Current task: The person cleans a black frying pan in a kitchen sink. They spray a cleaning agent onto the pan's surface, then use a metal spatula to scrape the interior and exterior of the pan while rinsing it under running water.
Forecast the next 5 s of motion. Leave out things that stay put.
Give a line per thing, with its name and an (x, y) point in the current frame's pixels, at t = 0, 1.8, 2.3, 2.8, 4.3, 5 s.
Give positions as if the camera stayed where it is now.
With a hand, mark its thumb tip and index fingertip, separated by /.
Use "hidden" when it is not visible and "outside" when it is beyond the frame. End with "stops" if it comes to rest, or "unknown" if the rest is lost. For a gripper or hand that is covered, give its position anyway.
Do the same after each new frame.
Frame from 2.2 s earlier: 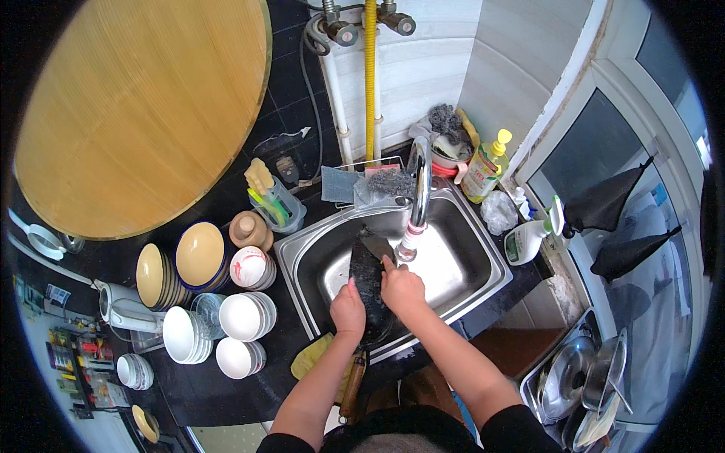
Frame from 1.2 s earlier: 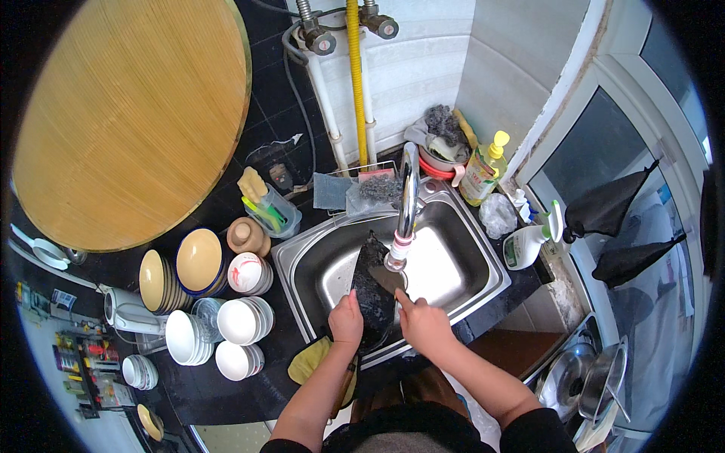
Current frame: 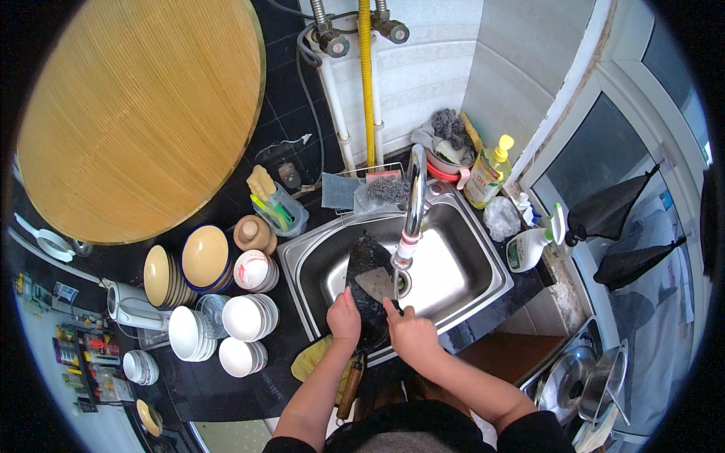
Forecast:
black frying pan: (369, 294) (383, 296) (384, 294) (394, 286) (374, 292) (374, 292)
metal spatula with black handle: (383, 292) (399, 283) (399, 267) (382, 265) stops
left hand: (348, 289)/(349, 301) (369, 291)/(365, 305) (369, 291)/(366, 305) (383, 298)/(378, 307) (357, 290)/(355, 303) (358, 290)/(356, 303)
right hand: (391, 320)/(389, 299) (404, 309)/(405, 289) (402, 292)/(404, 273) (386, 299)/(385, 281) (384, 284)/(383, 267) (386, 284)/(386, 267)

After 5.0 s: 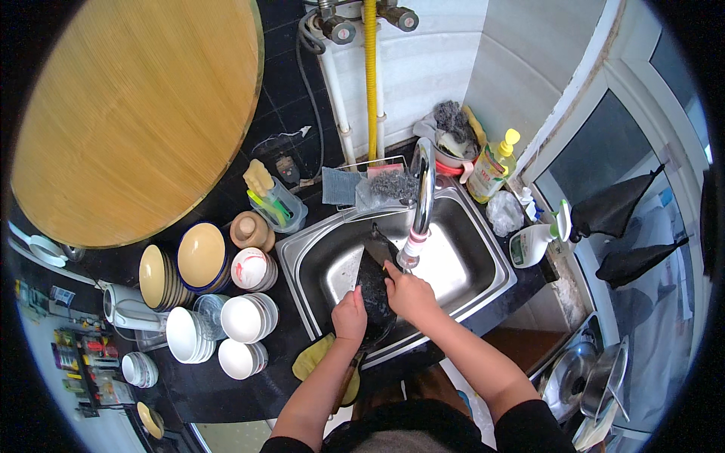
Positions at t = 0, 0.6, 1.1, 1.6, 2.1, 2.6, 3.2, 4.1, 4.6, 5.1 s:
metal spatula with black handle: (384, 257) (390, 254) (391, 261) (392, 260) (394, 253) (391, 268) (384, 276) (397, 319) (376, 308) (382, 301)
left hand: (360, 288)/(358, 301) (360, 289)/(358, 303) (353, 291)/(352, 303) (356, 292)/(355, 305) (362, 292)/(358, 306) (352, 289)/(352, 302) (347, 288)/(348, 300) (364, 333)/(362, 330) (353, 330)/(349, 334) (360, 333)/(355, 336)
right hand: (389, 283)/(389, 265) (398, 278)/(396, 262) (406, 282)/(402, 271) (410, 280)/(408, 275) (414, 276)/(416, 272) (411, 290)/(405, 273) (400, 304)/(394, 284) (408, 349)/(402, 323) (388, 338)/(380, 315) (394, 331)/(386, 308)

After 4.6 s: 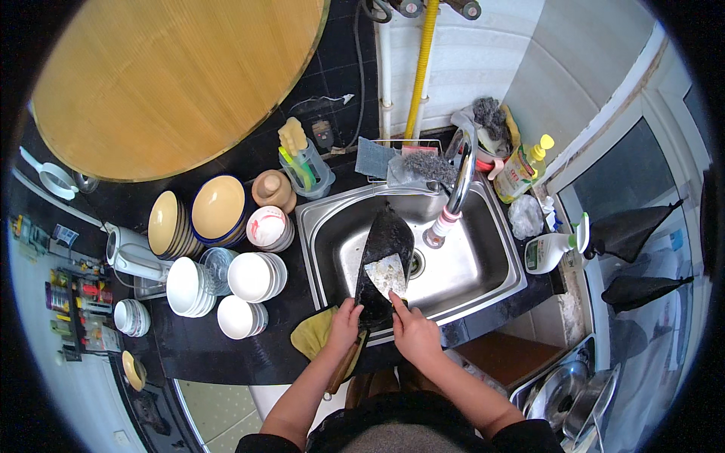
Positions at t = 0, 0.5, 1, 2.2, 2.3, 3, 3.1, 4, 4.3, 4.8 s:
metal spatula with black handle: (391, 285) (398, 279) (391, 290) (402, 309) (402, 309) (402, 270) (398, 279) (393, 296) (390, 299) (405, 276)
left hand: (361, 306)/(356, 309) (367, 309)/(362, 312) (364, 310)/(359, 312) (360, 258)/(357, 269) (358, 258)/(355, 268) (348, 260)/(347, 273) (346, 260)/(346, 273) (344, 259)/(344, 272) (341, 260)/(340, 272) (349, 261)/(347, 274)
right hand: (397, 319)/(393, 293) (403, 312)/(400, 287) (398, 321)/(392, 294) (408, 340)/(406, 316) (409, 341)/(406, 317) (399, 304)/(402, 278) (398, 309)/(400, 283) (395, 324)/(394, 300) (393, 328)/(391, 304) (402, 302)/(406, 277)

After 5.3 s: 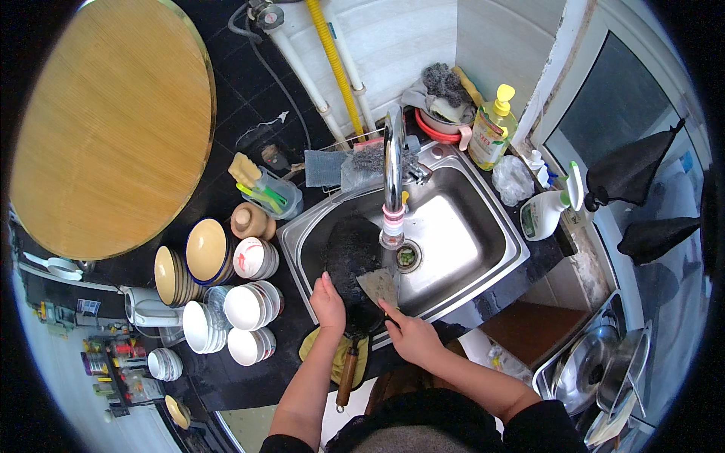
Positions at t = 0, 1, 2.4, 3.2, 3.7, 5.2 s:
metal spatula with black handle: (382, 296) (381, 286) (383, 266) (392, 277) (389, 276) (386, 259)
right hand: (389, 325)/(383, 301) (385, 314)/(382, 290) (390, 292)/(384, 269) (402, 301)/(392, 279) (396, 302)/(389, 278) (392, 278)/(386, 257)

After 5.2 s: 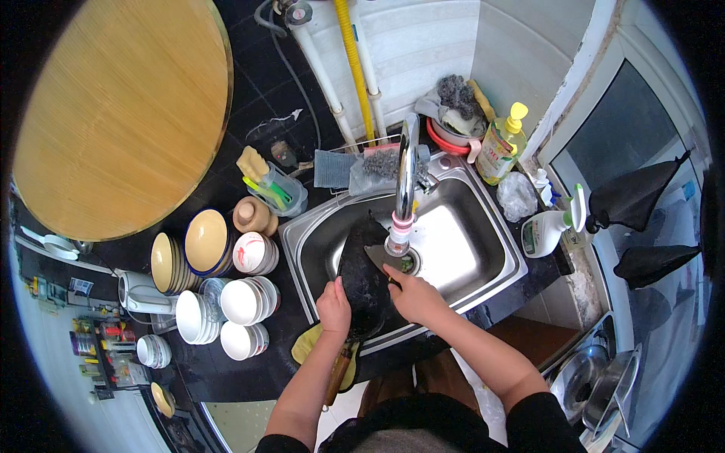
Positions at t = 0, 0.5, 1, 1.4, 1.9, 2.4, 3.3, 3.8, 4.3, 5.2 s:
metal spatula with black handle: (387, 265) (384, 247) (388, 270) (391, 269) (381, 275) (413, 278) (401, 281) (397, 270) (396, 262) (383, 263)
right hand: (392, 284)/(387, 262) (387, 272)/(386, 253) (395, 289)/(387, 269) (398, 289)/(392, 267) (390, 300)/(383, 277) (424, 291)/(423, 279) (413, 296)/(410, 281) (406, 286)/(405, 273) (405, 275)/(404, 262) (395, 277)/(392, 265)

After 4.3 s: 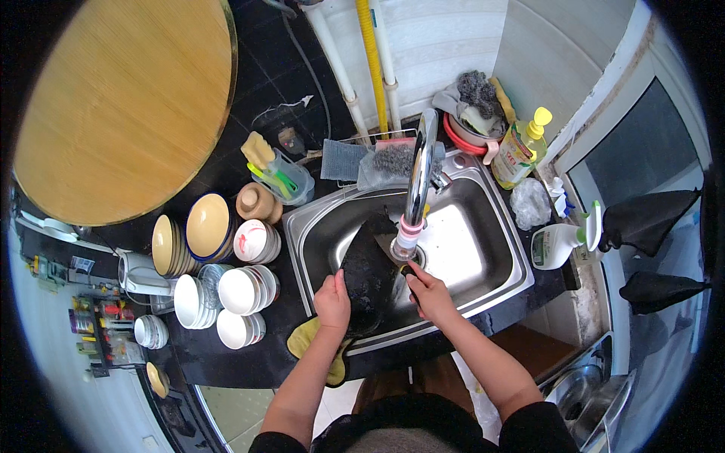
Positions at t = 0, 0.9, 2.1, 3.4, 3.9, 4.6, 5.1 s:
metal spatula with black handle: (400, 263) (386, 262) (416, 269) (399, 255) (396, 268) (395, 290) (412, 303)
left hand: (340, 272)/(338, 288) (337, 272)/(335, 287) (344, 274)/(341, 288) (348, 272)/(344, 287) (350, 274)/(346, 288) (350, 275)/(347, 289) (340, 292)/(341, 297)
right hand: (408, 277)/(408, 262) (397, 279)/(396, 265) (423, 293)/(428, 269) (406, 278)/(411, 261) (409, 295)/(409, 273) (411, 323)/(408, 302) (422, 335)/(422, 311)

